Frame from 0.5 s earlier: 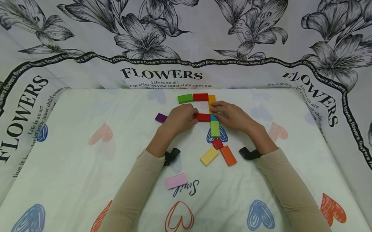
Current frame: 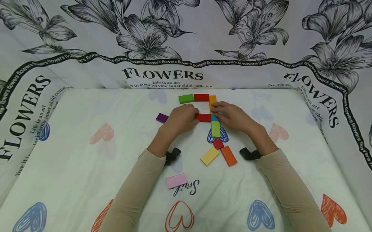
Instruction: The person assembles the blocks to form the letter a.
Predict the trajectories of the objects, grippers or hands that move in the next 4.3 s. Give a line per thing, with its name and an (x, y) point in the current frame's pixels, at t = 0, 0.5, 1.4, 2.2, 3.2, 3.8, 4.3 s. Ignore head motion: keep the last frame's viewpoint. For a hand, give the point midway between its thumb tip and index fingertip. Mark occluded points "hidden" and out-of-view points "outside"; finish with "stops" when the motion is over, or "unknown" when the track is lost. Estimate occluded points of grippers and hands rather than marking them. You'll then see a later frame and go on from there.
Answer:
purple block: (163, 118) (163, 118) (163, 118) (165, 119) (165, 119) (165, 119) (170, 119)
left hand: (195, 118) (194, 115) (169, 114) (156, 117) (155, 118) (155, 119) (161, 121)

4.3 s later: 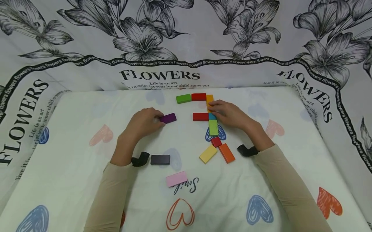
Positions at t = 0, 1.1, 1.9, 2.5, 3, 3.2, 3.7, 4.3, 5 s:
purple block: (168, 119) (182, 117) (184, 121) stops
left hand: (159, 121) (174, 121) (177, 126) stops

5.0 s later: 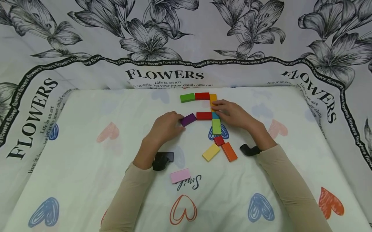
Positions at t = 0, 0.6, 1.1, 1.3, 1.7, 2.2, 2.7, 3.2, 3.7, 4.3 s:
dark gray block: (167, 157) (167, 157) (167, 157) (167, 157) (167, 157) (166, 156) (167, 155) (171, 149) (175, 134) (180, 133)
left hand: (180, 124) (180, 123) (173, 125) (171, 130) (165, 147) (157, 158) (155, 160) (159, 156) (167, 141) (174, 142)

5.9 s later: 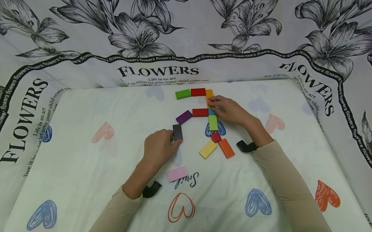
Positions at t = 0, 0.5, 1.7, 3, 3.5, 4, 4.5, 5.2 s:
pink block: (177, 174) (177, 174) (177, 174) (178, 173) (176, 172) (177, 172) (185, 157) (188, 152)
left hand: (173, 143) (172, 140) (174, 140) (171, 177) (166, 175) (166, 173) (175, 157) (179, 150)

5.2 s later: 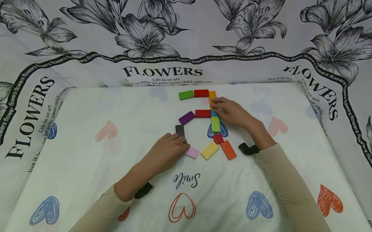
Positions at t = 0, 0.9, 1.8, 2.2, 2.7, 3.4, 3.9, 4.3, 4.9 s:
left hand: (182, 151) (184, 148) (184, 148) (185, 147) (187, 143) (185, 143) (185, 143) (183, 140) (184, 139)

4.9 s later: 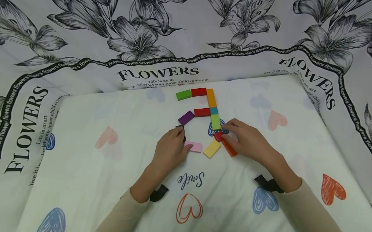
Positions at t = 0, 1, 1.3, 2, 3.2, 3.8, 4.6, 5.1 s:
dark orange block: (229, 148) (230, 147) (230, 147) (235, 136) (231, 141) (232, 141) (225, 140) (225, 140)
right hand: (219, 134) (230, 153) (230, 153) (237, 141) (233, 145) (234, 146) (212, 139) (211, 140)

